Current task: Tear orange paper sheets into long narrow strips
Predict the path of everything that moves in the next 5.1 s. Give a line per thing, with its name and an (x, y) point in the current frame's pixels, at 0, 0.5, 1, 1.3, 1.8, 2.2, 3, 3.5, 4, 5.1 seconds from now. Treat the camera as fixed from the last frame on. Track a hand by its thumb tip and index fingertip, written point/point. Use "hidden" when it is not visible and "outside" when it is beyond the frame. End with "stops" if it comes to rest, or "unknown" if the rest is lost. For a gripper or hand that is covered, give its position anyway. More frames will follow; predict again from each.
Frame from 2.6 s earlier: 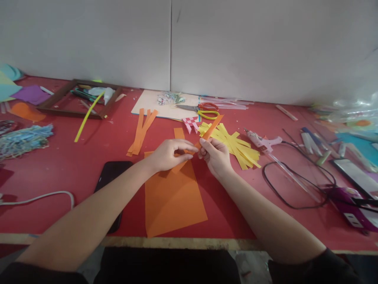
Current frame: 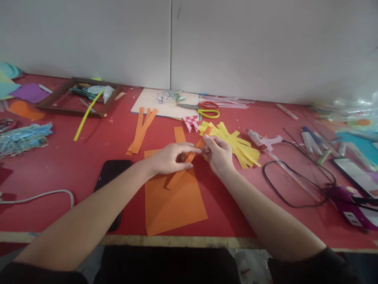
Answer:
long orange paper strip: (190, 158) (188, 160) (184, 157) (184, 162) (183, 159) (185, 165) (202, 186) (207, 190) (207, 191) (213, 184)
left hand: (193, 166)/(202, 153) (192, 168)/(203, 148) (194, 158)/(199, 153) (193, 160)/(201, 153) (191, 150)/(197, 144) (193, 153)/(199, 136) (197, 153)/(192, 153) (194, 156)/(188, 159) (192, 155)/(187, 160) (192, 155)/(185, 160)
right hand: (205, 134)/(208, 146) (204, 135)/(208, 147) (203, 136)/(209, 151) (203, 137)/(208, 152) (201, 137)/(200, 142) (193, 146)/(194, 149) (197, 143)/(199, 149) (193, 149)/(196, 153) stops

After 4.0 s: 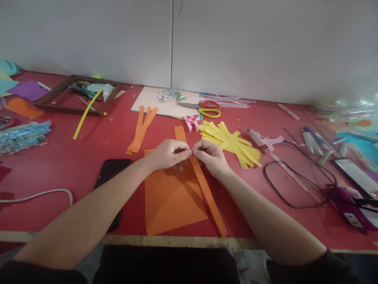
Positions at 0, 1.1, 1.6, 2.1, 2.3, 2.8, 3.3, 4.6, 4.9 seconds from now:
long orange paper strip: (207, 191) (214, 185) (212, 185) (208, 177) (206, 176) (189, 149) (192, 150) (166, 127) (174, 134)
left hand: (193, 154)/(187, 160) (193, 154)/(185, 159) (194, 150)/(186, 157) (190, 145)/(186, 152) (189, 142)/(184, 150) (170, 123)/(166, 133) (193, 143)/(187, 146) (166, 117)/(160, 123) (179, 126)/(171, 131)
right hand: (193, 151)/(195, 153) (192, 150)/(194, 151) (194, 149)/(196, 150) (194, 148)/(196, 150) (194, 149)/(195, 150) (194, 153)/(195, 152) (194, 150)/(196, 151) (198, 148)/(200, 148) (200, 140)/(203, 144)

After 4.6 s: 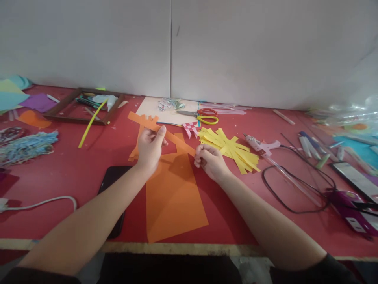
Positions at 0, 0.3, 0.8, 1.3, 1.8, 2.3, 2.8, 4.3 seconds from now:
long orange paper strip: (167, 135) (174, 141) (191, 168) (191, 182) (196, 186) (195, 187) (194, 188) (202, 192)
left hand: (166, 126)/(160, 131) (179, 134)/(171, 139) (199, 163)/(185, 167) (193, 153)/(180, 146) (192, 154)/(183, 145) (191, 154)/(184, 140) (192, 151)/(185, 149) (190, 154)/(188, 157)
right hand: (197, 155)/(199, 154) (199, 146)/(202, 151) (191, 151)/(194, 157) (183, 166)/(195, 167) (191, 153)/(192, 155) (191, 154)/(191, 146) (192, 151)/(191, 151) (192, 152)/(195, 155)

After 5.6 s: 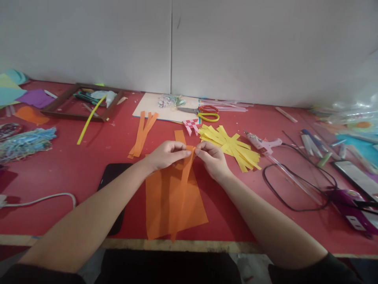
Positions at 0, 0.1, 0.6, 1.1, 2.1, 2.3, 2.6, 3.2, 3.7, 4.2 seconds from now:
long orange paper strip: (183, 188) (183, 186) (188, 185) (189, 188) (200, 186) (196, 182) (197, 178) (196, 173) (199, 172) (196, 169)

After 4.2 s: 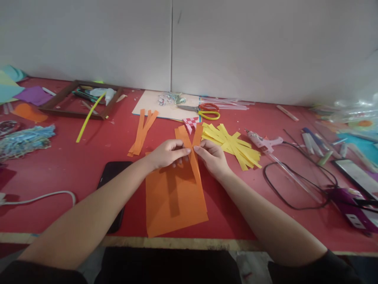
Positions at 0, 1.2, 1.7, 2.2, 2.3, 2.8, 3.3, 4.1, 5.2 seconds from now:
long orange paper strip: (197, 167) (194, 161) (194, 159) (194, 156) (193, 155) (193, 155) (194, 154) stops

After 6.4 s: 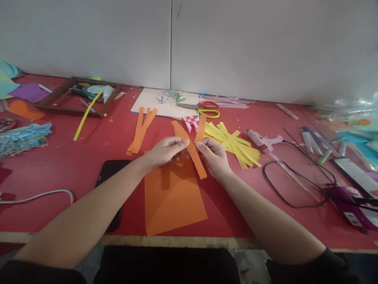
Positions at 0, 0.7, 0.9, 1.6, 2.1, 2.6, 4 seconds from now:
long orange paper strip: (192, 149) (192, 150) (192, 148) (190, 147) (190, 146) (187, 145) (181, 138)
left hand: (192, 141)/(185, 154) (196, 150)/(189, 153) (195, 146)/(188, 153) (197, 151)/(191, 158) stops
right hand: (197, 142)/(200, 151) (195, 145)/(200, 152) (197, 143)/(201, 151) (197, 145)/(201, 154) (198, 142)/(203, 154) (199, 143)/(205, 155) (204, 137)/(204, 149)

